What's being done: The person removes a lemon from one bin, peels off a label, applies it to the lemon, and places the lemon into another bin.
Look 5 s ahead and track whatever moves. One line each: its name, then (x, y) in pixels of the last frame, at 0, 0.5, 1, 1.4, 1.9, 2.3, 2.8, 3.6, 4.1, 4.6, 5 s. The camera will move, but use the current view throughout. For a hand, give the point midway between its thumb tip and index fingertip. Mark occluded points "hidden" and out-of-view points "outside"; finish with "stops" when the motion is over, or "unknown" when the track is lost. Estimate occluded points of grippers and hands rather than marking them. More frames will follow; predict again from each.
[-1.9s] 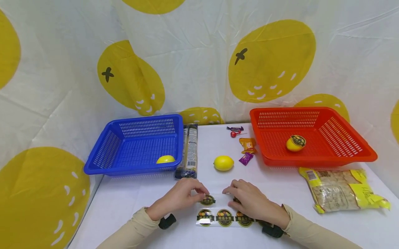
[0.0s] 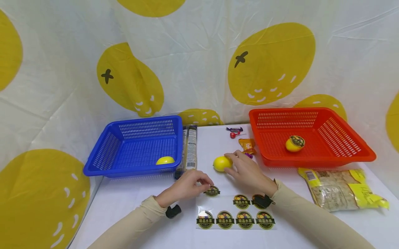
round black and gold sticker: (212, 191) (213, 191) (212, 190) (212, 190) (212, 189) (212, 189) (212, 187) (221, 170) (226, 166) stops
left hand: (215, 188) (216, 187) (215, 187) (215, 187) (215, 186) (215, 186) (216, 185) (224, 168) (230, 164) stops
right hand: (229, 164) (229, 160) (227, 162) (229, 165) (227, 166) (226, 168) (227, 170) stops

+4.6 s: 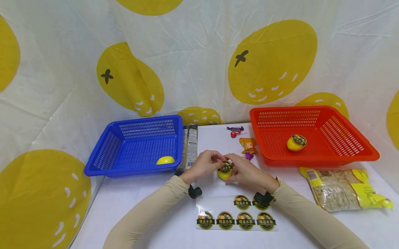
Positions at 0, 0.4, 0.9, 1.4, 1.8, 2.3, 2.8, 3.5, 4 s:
right hand: (227, 171) (227, 172) (227, 171) (227, 171) (226, 167) (230, 166) (229, 164) (230, 163) (233, 167)

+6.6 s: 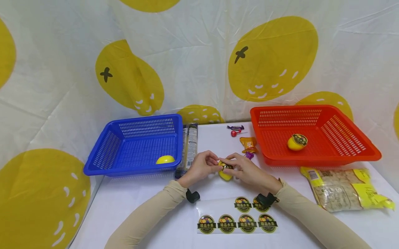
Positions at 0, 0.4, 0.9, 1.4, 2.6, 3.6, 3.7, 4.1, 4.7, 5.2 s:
right hand: (226, 166) (226, 166) (231, 167) (230, 167) (231, 169) (230, 169) (231, 169) (233, 169) stops

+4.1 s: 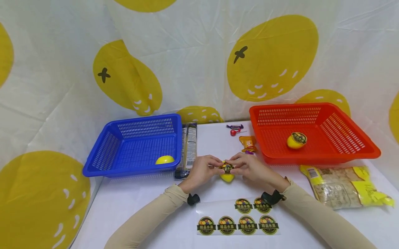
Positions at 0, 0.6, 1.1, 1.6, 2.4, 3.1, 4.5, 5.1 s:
yellow lemon: (228, 172) (227, 172) (227, 172) (227, 172) (226, 172) (227, 172) (254, 132) (275, 126)
round black and gold sticker: (228, 169) (227, 168) (227, 168) (227, 168) (227, 168) (228, 169) (256, 130) (277, 124)
left hand: (228, 169) (228, 169) (229, 169) (228, 169) (233, 169) (235, 171) (262, 132) (285, 127)
right hand: (232, 168) (233, 167) (234, 167) (233, 168) (234, 169) (256, 169) (329, 160) (329, 160)

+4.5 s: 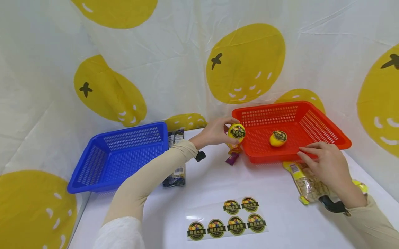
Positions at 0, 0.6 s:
yellow lemon: (236, 133) (255, 126)
round black and gold sticker: (238, 131) (257, 125)
left hand: (244, 134) (265, 127)

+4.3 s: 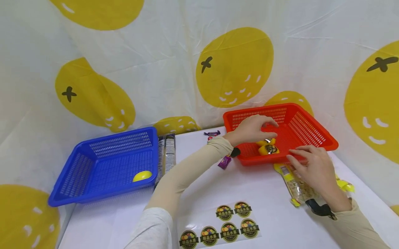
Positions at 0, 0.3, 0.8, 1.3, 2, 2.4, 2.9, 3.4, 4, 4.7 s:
left hand: (282, 133) (266, 140) (224, 137) (181, 144) (140, 153) (137, 158) (144, 164) (147, 175) stops
right hand: (295, 157) (292, 156) (258, 149) (225, 153) (177, 164) (159, 167) stops

